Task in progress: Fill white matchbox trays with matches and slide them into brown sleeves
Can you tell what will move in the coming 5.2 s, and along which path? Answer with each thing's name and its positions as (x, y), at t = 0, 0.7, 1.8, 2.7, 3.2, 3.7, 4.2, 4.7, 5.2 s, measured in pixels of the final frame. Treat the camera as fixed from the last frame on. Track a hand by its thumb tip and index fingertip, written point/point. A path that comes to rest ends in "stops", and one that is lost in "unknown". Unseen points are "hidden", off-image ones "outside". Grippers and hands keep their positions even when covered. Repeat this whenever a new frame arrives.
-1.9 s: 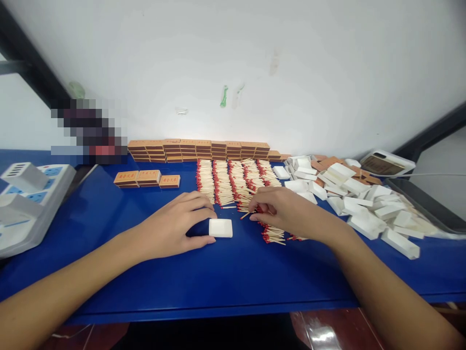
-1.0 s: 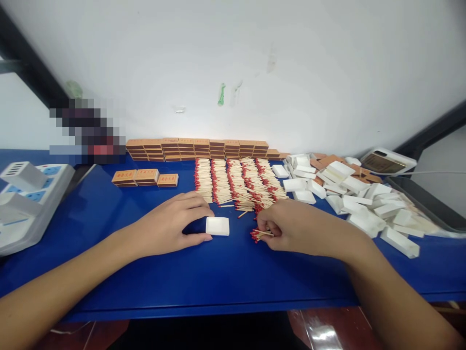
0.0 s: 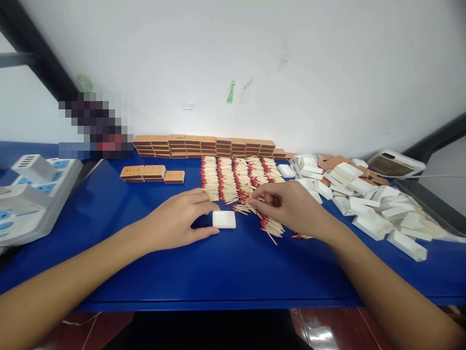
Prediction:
small bunch of red-tipped matches: (248, 202) (228, 218) (228, 222) (227, 225) (227, 227) (224, 214) (222, 228) (222, 227) hidden
small bunch of red-tipped matches: hidden hidden hidden hidden hidden hidden (241, 209) (242, 209) (233, 217)
left hand: (218, 229)/(220, 215) (224, 231)/(225, 218) (225, 233)/(227, 221) (225, 235)/(225, 227) (226, 239)/(222, 232) (219, 224)/(224, 211) (213, 232)/(216, 222) (216, 230)/(217, 219) (222, 232)/(220, 216)
right hand: (250, 200)/(254, 208) (232, 219)/(233, 226) (231, 219)/(230, 229) (228, 229)/(230, 234) (229, 236)/(232, 239) (246, 205)/(246, 210) (246, 213)/(250, 216) (249, 211)/(252, 214) (243, 221)/(243, 222)

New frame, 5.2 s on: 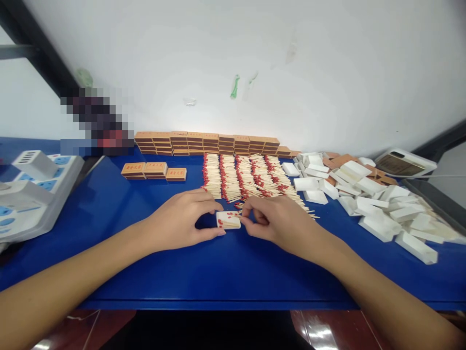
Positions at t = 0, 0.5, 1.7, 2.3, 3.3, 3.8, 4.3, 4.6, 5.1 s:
small bunch of red-tipped matches: (236, 216) (231, 220) (227, 222) hidden hidden hidden hidden hidden hidden
small bunch of red-tipped matches: hidden hidden hidden (243, 208) (243, 208) (227, 221) (228, 222) (228, 223) hidden
left hand: (224, 230)/(223, 215) (227, 223)/(226, 221) (215, 202)/(216, 206) (218, 206)/(219, 209) (223, 230)/(220, 217) (224, 229)/(222, 218) (224, 229)/(223, 219) stops
right hand: (246, 220)/(246, 221) (242, 222)/(243, 224) (235, 217)/(238, 218) (239, 209)/(242, 211) (247, 209)/(250, 214) (233, 220)/(235, 222) (233, 222)/(233, 225) (232, 222)/(236, 225) (239, 216)/(232, 217)

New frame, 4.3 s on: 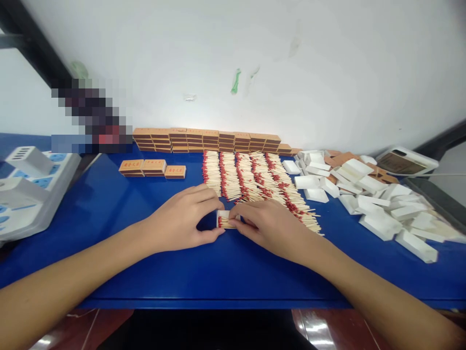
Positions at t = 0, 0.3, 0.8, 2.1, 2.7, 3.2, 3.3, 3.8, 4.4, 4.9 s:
small bunch of red-tipped matches: hidden hidden hidden hidden (269, 230) (258, 218) (242, 221) (230, 226) (231, 227) hidden
left hand: (223, 228)/(223, 218) (223, 227)/(225, 216) (221, 225)/(222, 215) (223, 229)/(222, 216) (216, 232)/(214, 220) (219, 233)/(218, 222) (220, 235)/(219, 223) (223, 233)/(222, 224) (222, 234)/(221, 222) (220, 233)/(219, 221)
right hand: (233, 221)/(233, 224) (232, 221)/(236, 224) (240, 215)/(232, 216) (262, 196)/(269, 204) (277, 235)/(279, 241) (262, 222)/(265, 226) (252, 225)/(253, 229) (241, 228)/(242, 232) (239, 225)/(241, 229) (251, 209)/(251, 211)

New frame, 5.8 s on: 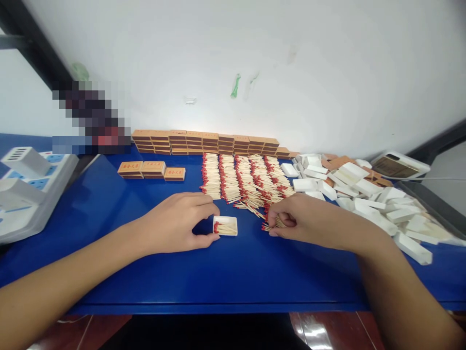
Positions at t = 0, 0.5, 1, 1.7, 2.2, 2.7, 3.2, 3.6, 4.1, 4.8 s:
small bunch of red-tipped matches: (271, 227) (266, 228) (231, 229) hidden hidden hidden hidden hidden hidden hidden
small bunch of red-tipped matches: hidden hidden hidden hidden (251, 215) (252, 207) (253, 203) (230, 209) (228, 213) hidden
left hand: (216, 232)/(216, 220) (216, 231)/(216, 220) (224, 236)/(220, 226) (220, 232)/(219, 221) (222, 233)/(221, 222) (219, 231)/(218, 221) (220, 230)/(218, 220) (223, 230)/(216, 220) (221, 231)/(215, 222) (216, 223)/(211, 218)
right hand: (272, 231)/(275, 233) (275, 234)/(275, 235) (242, 227)/(241, 229) (274, 236)/(280, 234) (255, 222)/(259, 227) (253, 207)/(263, 213) (252, 201)/(264, 211) (232, 213)/(238, 219) (232, 216)/(237, 221) (238, 207)/(241, 211)

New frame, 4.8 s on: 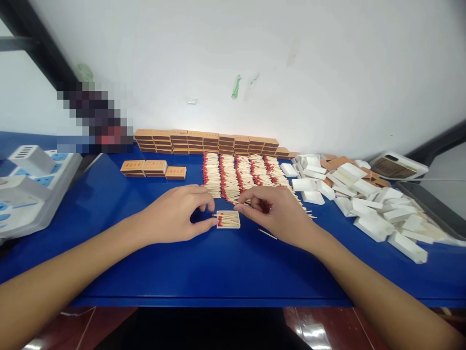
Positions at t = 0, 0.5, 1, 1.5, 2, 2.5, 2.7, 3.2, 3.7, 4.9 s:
left hand: (216, 221)/(211, 216) (222, 218)/(222, 218) (223, 237)/(222, 211) (215, 226)/(214, 215) (217, 214)/(215, 220) (218, 220)/(219, 219) (217, 219)/(220, 222) (225, 222)/(226, 222) (219, 222)/(220, 220) (229, 229)/(238, 207)
right hand: (238, 206)/(240, 209) (238, 208)/(241, 212) (228, 219)/(231, 224) (233, 213)/(238, 217) (236, 210)/(240, 214) (237, 210)/(241, 213) (238, 210)/(241, 214) (238, 210)/(241, 213) (232, 218)/(233, 223) (249, 228)/(255, 228)

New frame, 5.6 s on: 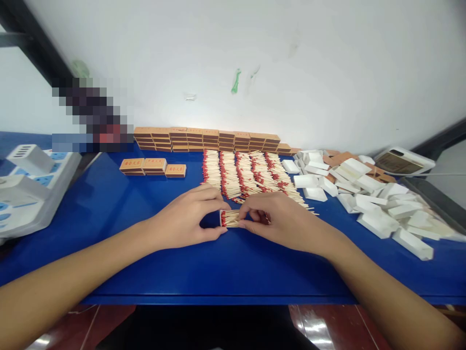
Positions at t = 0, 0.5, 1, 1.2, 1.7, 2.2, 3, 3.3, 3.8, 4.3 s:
white matchbox tray: (232, 219) (232, 221) (227, 211) (225, 209) (230, 224) (229, 222) (229, 219) stops
red-tipped match: hidden hidden (269, 231) (269, 231) (267, 231) (252, 222) (259, 211) (251, 217) (234, 210) (231, 211)
left hand: (226, 227)/(231, 216) (226, 230)/(232, 218) (221, 220)/(227, 208) (219, 219)/(225, 206) (221, 231)/(228, 217) (223, 232)/(230, 220) (221, 228)/(228, 216) (222, 227)/(230, 216) (222, 225)/(230, 213) (221, 225)/(227, 213)
right hand: (242, 221)/(242, 224) (241, 218)/(241, 222) (262, 186)/(265, 194) (258, 196)/(262, 203) (274, 235)/(280, 236) (258, 225)/(261, 230) (259, 211)/(265, 216) (255, 215)/(258, 219) (251, 199)/(254, 204) (252, 204)/(258, 211)

